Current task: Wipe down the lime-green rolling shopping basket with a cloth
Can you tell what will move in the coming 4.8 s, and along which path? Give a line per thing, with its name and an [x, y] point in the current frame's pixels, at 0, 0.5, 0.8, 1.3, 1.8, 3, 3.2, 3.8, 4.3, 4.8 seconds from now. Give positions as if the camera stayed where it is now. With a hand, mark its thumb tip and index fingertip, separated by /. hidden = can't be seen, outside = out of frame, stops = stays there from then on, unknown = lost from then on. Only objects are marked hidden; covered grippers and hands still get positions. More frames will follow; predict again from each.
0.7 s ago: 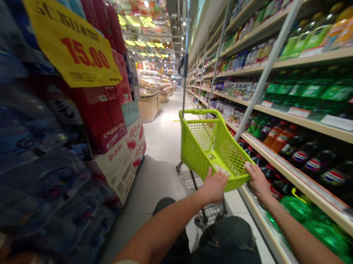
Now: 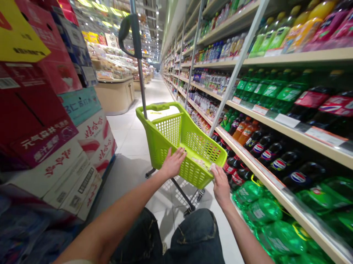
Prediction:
small white cloth: [212, 167] [197, 156] [202, 154] [185, 147] [176, 144] [137, 135] [149, 165] [160, 149] [170, 149] [185, 150]
left hand: [177, 164]/[185, 152] [174, 158]/[180, 146] [165, 156]/[170, 144] [142, 147]/[144, 133] [141, 151]/[146, 134] [130, 149]/[139, 132] [130, 149]/[138, 132] [138, 149]/[142, 131] [156, 157]/[162, 145] [169, 162]/[177, 150]
right hand: [217, 178]/[211, 168] [204, 165]/[197, 157] [204, 163]/[198, 155] [188, 156]/[181, 146] [179, 153]/[171, 143] [143, 142]/[136, 137] [149, 171]/[145, 168] [162, 161]/[156, 157] [173, 163]/[166, 157] [187, 164]/[181, 157]

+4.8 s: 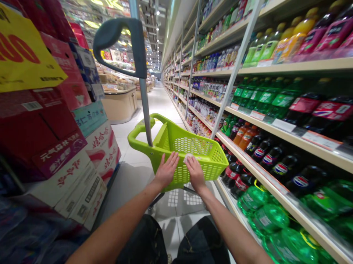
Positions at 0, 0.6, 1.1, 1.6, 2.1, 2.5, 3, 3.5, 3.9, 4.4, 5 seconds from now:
small white cloth: [188, 158] [197, 172] [205, 176] [210, 169] [221, 162] [225, 169] [218, 159] [204, 159] [195, 158] [187, 159] [178, 169]
left hand: [172, 169]/[180, 158] [180, 171]/[187, 161] [187, 172]/[193, 162] [192, 172]/[198, 163] [194, 176]/[201, 166] [192, 173]/[198, 163] [191, 175]/[198, 165] [186, 175]/[192, 165] [182, 173]/[187, 163] [174, 174]/[180, 163] [161, 173]/[168, 162]
right hand: [189, 171]/[184, 164] [200, 178]/[193, 172] [208, 180]/[200, 174] [212, 177]/[205, 170] [222, 175]/[216, 166] [227, 178]/[221, 169] [220, 173]/[214, 163] [207, 173]/[200, 166] [199, 173]/[192, 166] [189, 172]/[182, 166] [180, 174]/[172, 171]

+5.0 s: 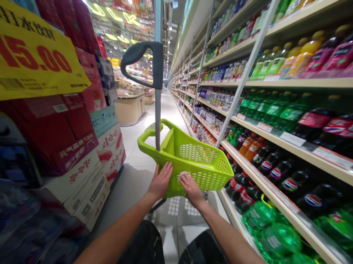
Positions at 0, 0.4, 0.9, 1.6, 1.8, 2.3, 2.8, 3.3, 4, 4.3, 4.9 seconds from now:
small white cloth: [183, 175] [174, 174] [160, 173] [148, 141] [149, 102] [149, 92] [177, 155] [186, 158] [209, 165] [215, 167] [208, 166]
left hand: [166, 178]/[173, 167] [156, 179]/[162, 166] [145, 175]/[149, 159] [139, 156]/[145, 141] [140, 156]/[146, 142] [143, 159]/[151, 145] [158, 165]/[166, 154] [173, 168]/[179, 159] [180, 172]/[186, 160] [183, 173]/[186, 160] [182, 175]/[187, 162]
right hand: [184, 181]/[177, 177] [174, 178]/[168, 174] [158, 179]/[154, 175] [151, 149]/[144, 145] [154, 121]/[145, 114] [154, 109]/[144, 102] [183, 163]/[176, 157] [190, 167]/[185, 159] [214, 173]/[209, 167] [220, 177]/[214, 169] [215, 176]/[208, 167]

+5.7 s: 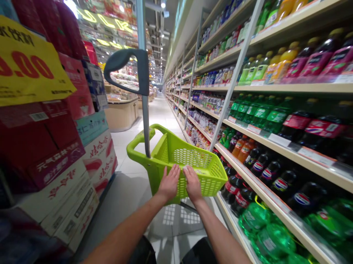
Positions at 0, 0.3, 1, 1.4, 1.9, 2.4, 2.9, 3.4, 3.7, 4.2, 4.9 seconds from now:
lime-green rolling shopping basket: [176, 165] [177, 166] [178, 166] [177, 165] [177, 166] [173, 171] [177, 171] [178, 168] [177, 169] [171, 159] [152, 164]
small white cloth: [186, 169] [189, 170] [170, 163] [157, 155] [147, 146] [140, 107] [152, 144] [169, 165] [167, 163] [174, 163] [180, 162]
left hand: [175, 184]/[178, 168] [168, 180]/[171, 165] [144, 169]/[144, 153] [144, 168]/[147, 154] [132, 167]/[139, 150] [133, 169]/[139, 152] [135, 169]/[140, 154] [141, 165]/[146, 154] [143, 163]/[145, 156] [161, 169]/[162, 161] [167, 160]/[167, 158]
right hand: [193, 179]/[186, 169] [193, 177]/[187, 167] [173, 170]/[168, 160] [160, 165]/[154, 158] [149, 157]/[143, 151] [144, 123]/[136, 119] [157, 152]/[148, 143] [178, 175]/[170, 164] [173, 172]/[164, 165] [176, 173]/[169, 164] [183, 166]/[175, 159]

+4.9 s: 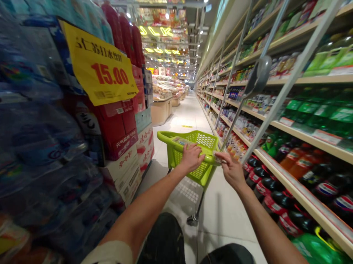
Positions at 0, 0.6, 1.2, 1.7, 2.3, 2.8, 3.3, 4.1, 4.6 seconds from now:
small white cloth: [219, 158] [200, 151] [217, 150] [195, 142] [215, 153] [221, 156] [233, 157] [197, 147] [176, 140]
left hand: [205, 155]/[204, 153] [199, 152]/[201, 148] [218, 153]/[219, 146] [194, 147]/[196, 137] [214, 160]/[218, 155] [222, 163]/[225, 158] [237, 164]/[237, 160] [198, 153]/[202, 147] [178, 148]/[181, 141]
right hand: [222, 163]/[214, 155] [208, 159]/[200, 151] [215, 154]/[223, 139] [220, 159]/[218, 152] [223, 158]/[222, 148] [227, 160]/[233, 148] [246, 160]/[248, 149] [227, 161]/[228, 150] [223, 164]/[224, 154]

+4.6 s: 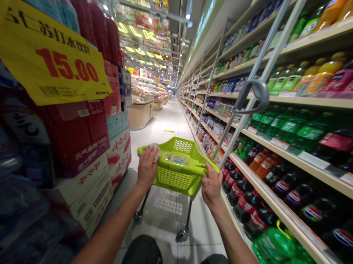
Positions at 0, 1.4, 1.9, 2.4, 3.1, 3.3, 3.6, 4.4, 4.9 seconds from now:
small white cloth: [155, 150] [182, 157] [184, 157] [191, 157] [199, 162] [205, 166] [180, 154] [184, 160] [196, 176]
left hand: [157, 159]/[161, 151] [177, 166]/[181, 159] [183, 166]/[187, 160] [193, 169]/[196, 163] [199, 171]/[201, 165] [206, 174]/[208, 169] [176, 161]/[179, 157] [185, 171]/[187, 156] [194, 173]/[201, 167]
right hand: [204, 174]/[205, 163] [210, 175]/[210, 164] [214, 177]/[216, 164] [221, 171]/[223, 160] [217, 171]/[219, 159] [217, 171]/[221, 160] [217, 173]/[219, 161] [218, 174]/[219, 162] [215, 175]/[215, 164]

